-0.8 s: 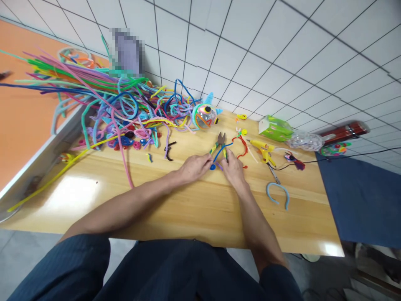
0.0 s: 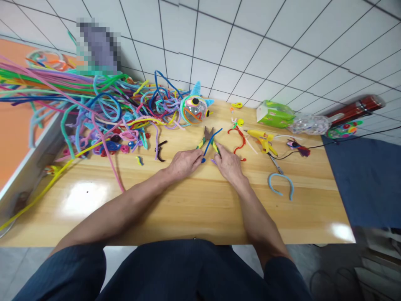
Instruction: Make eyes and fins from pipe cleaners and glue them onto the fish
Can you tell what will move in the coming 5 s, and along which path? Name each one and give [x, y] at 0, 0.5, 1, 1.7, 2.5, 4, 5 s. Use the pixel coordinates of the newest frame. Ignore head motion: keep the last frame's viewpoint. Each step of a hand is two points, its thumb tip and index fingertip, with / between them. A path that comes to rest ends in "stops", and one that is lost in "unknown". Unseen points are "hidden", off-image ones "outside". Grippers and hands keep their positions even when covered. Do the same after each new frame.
small blue pipe cleaner coil: [203, 160] [206, 162] [208, 163] [210, 167] [204, 157] [198, 151] [195, 128]
short dark blue pipe cleaner: [211, 139] [207, 147] [206, 146] [228, 152] [223, 118] [219, 111] [219, 111]
colorful pipe cleaner fish: [194, 109] [194, 109] [194, 109] [194, 109] [194, 109] [213, 143] [209, 124]
left hand: [201, 158]/[202, 159] [204, 160]/[204, 162] [206, 159]/[205, 162] [209, 161]/[206, 165] [200, 153]/[200, 157] [199, 146]/[197, 150] [194, 126]/[192, 130]
right hand: [217, 153]/[215, 143] [220, 155]/[219, 145] [215, 149]/[212, 146] [218, 145]/[217, 152] [224, 124]/[227, 131] [218, 146]/[224, 140] [209, 130]/[213, 126]

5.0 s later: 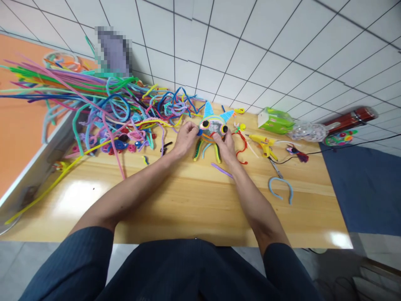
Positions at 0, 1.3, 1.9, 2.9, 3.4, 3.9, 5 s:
small blue pipe cleaner coil: [200, 132] [196, 152] [196, 155] [196, 167] [195, 161] [198, 155] [218, 174]
colorful pipe cleaner fish: [213, 128] [213, 142] [213, 135] [210, 146] stops
left hand: [198, 130]/[196, 133] [192, 144]/[192, 149] [195, 151]/[196, 155] [196, 161]/[195, 166] [194, 155]/[194, 159] [197, 149]/[196, 153] [217, 176]/[216, 173]
right hand: [213, 134]/[217, 130] [214, 147]/[218, 140] [214, 140]/[217, 137] [213, 154]/[216, 142] [213, 157]/[220, 137] [213, 153]/[219, 138] [219, 174]/[222, 171]

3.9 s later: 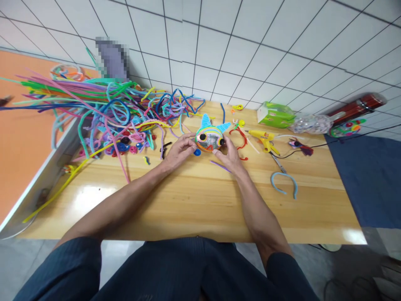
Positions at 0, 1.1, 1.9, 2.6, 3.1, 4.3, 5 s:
small blue pipe cleaner coil: [197, 152] [215, 169] [210, 168] [206, 171] stops
left hand: [195, 147]/[195, 151] [213, 170]/[213, 168] [210, 171]/[207, 171] [206, 169]/[203, 173] [206, 170]/[203, 176] [207, 176]/[203, 178] [208, 175]/[202, 177]
right hand: [212, 150]/[217, 135] [217, 169]/[220, 166] [210, 170]/[211, 168] [210, 170]/[210, 166] [208, 171]/[206, 163] [208, 173]/[205, 168] [206, 175]/[203, 171]

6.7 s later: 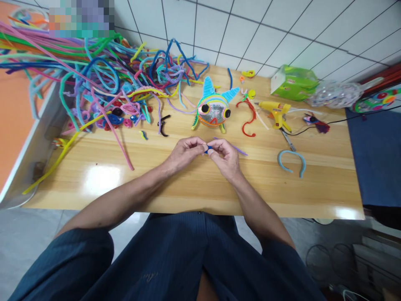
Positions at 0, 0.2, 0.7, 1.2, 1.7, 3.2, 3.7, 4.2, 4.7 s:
small blue pipe cleaner coil: [208, 149] [209, 149] [209, 149] [209, 149] [208, 145] [217, 138] [215, 138] [215, 140] [215, 142]
yellow hot glue gun: [276, 111] [276, 111] [276, 111] [276, 111] [276, 111] [276, 111] [283, 113] [264, 125] [250, 131]
left hand: [209, 147]/[205, 151] [209, 148]/[204, 152] [211, 149]/[207, 152] [209, 150]/[203, 154] [208, 144]/[203, 148] [217, 137]/[211, 142] [214, 137]/[209, 143] [214, 139]/[210, 144] [215, 142]/[212, 146]
right hand: [208, 150]/[207, 147] [209, 150]/[208, 144] [210, 148]/[208, 147] [209, 150]/[208, 145] [205, 148]/[210, 140] [270, 118]/[276, 116] [272, 121]/[276, 121] [248, 130]/[256, 123] [243, 138]/[244, 127]

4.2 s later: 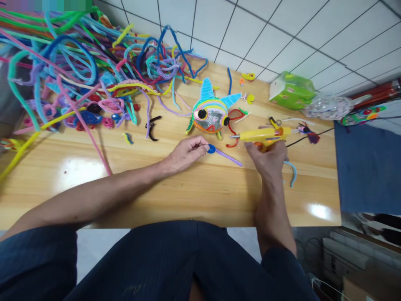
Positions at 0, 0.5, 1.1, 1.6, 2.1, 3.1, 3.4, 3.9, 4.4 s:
yellow hot glue gun: [264, 136] [247, 140] [246, 140] [247, 140] [246, 139] [246, 140] [248, 139] [288, 125] [274, 126]
right hand: [246, 139]/[254, 132] [239, 146]/[241, 135] [238, 145]/[240, 140] [239, 146]/[241, 139] [239, 146]/[240, 138] [237, 145]/[239, 136] [238, 145]/[240, 137] [280, 129]/[284, 127] [276, 139]/[290, 140]

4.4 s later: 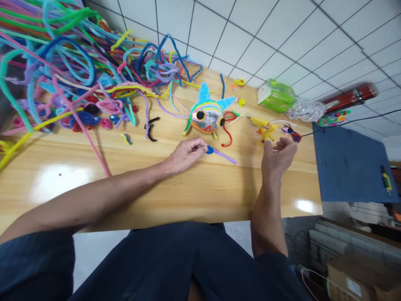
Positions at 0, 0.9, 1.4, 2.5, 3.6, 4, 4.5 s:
right hand: [266, 138]/[277, 139] [216, 152]/[211, 146] [218, 155]/[211, 146] [216, 155]/[208, 148] [219, 152]/[209, 150] [226, 151]/[222, 162] [213, 154]/[216, 149]

